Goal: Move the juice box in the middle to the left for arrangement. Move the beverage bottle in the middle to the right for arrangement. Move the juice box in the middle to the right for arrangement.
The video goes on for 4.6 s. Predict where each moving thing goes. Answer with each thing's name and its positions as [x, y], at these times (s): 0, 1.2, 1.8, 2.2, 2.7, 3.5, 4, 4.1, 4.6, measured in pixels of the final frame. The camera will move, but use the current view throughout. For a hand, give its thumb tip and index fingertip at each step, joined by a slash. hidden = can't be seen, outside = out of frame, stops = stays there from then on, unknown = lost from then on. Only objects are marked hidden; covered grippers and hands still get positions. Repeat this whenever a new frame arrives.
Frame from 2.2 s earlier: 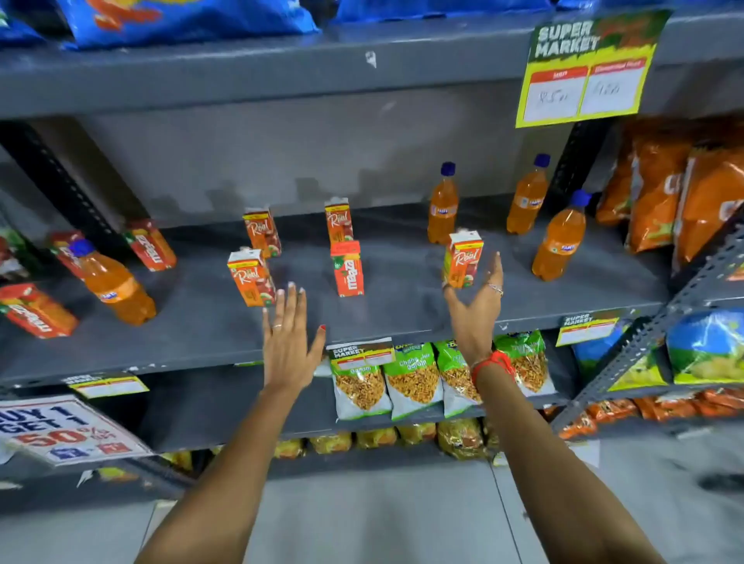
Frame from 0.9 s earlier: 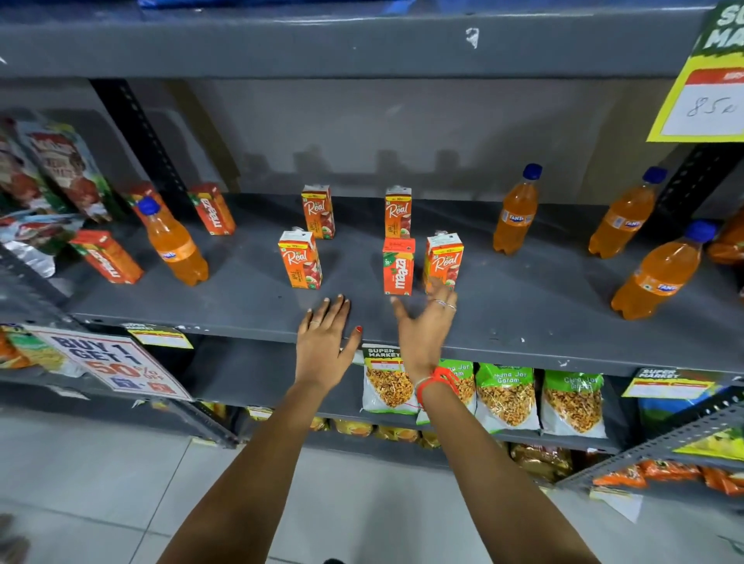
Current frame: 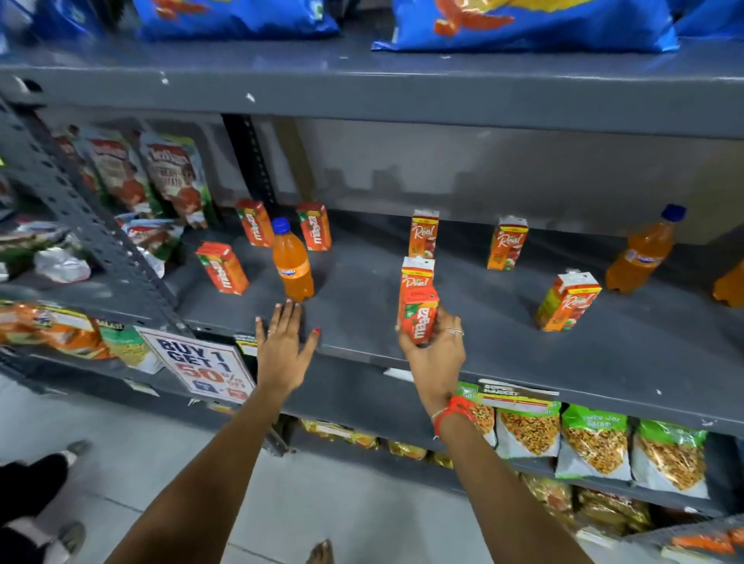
Real orange juice box: [567, 301] [567, 301] [567, 301] [567, 301] [567, 301] [553, 302] [515, 302] stops
red Maaza juice box: [420, 315] [346, 263] stops
orange Fanta bottle with blue cap: [292, 263] [299, 262] [437, 303] [631, 318] [668, 308] [662, 316] stops
left hand: [317, 329]/[294, 304] [301, 327]/[288, 309] [368, 348]/[350, 320] [507, 370]/[482, 338] [509, 370]/[483, 340] [512, 373]/[487, 335] [506, 333]/[485, 306] [504, 315]/[496, 302] [503, 315]/[494, 300]
right hand: [398, 326]/[426, 310] [272, 272]/[301, 249] [410, 311]/[445, 291] [606, 321]/[653, 313] [653, 312]/[703, 302] [551, 322]/[565, 295] [511, 320]/[528, 295] [524, 314]/[533, 295] [535, 313]/[531, 297]

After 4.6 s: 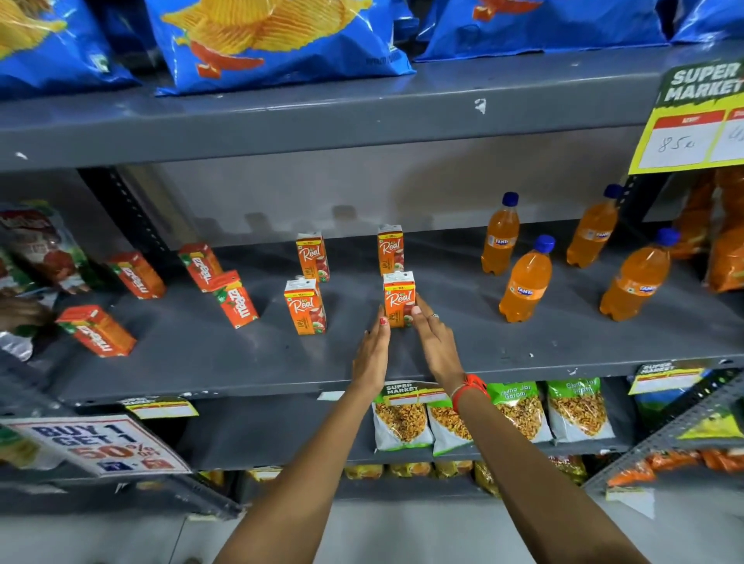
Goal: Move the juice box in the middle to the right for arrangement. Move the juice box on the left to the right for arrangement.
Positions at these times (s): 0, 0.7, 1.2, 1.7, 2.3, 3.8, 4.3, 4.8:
red Maaza juice box: [234, 299] [234, 299] [198, 309] [188, 317] stops
left hand: [386, 317]/[382, 304] [176, 311]/[204, 302] [149, 312]/[196, 303] [130, 320]/[181, 312] [220, 337]/[231, 322] [372, 312]/[385, 311] [371, 312]/[385, 310] [464, 296]/[470, 283]
right hand: [413, 309]/[413, 294] [233, 305]/[261, 282] [200, 301]/[204, 303] [183, 312]/[193, 306] [327, 333]/[324, 322] [418, 307]/[411, 301] [420, 309]/[415, 299] [552, 306]/[554, 293]

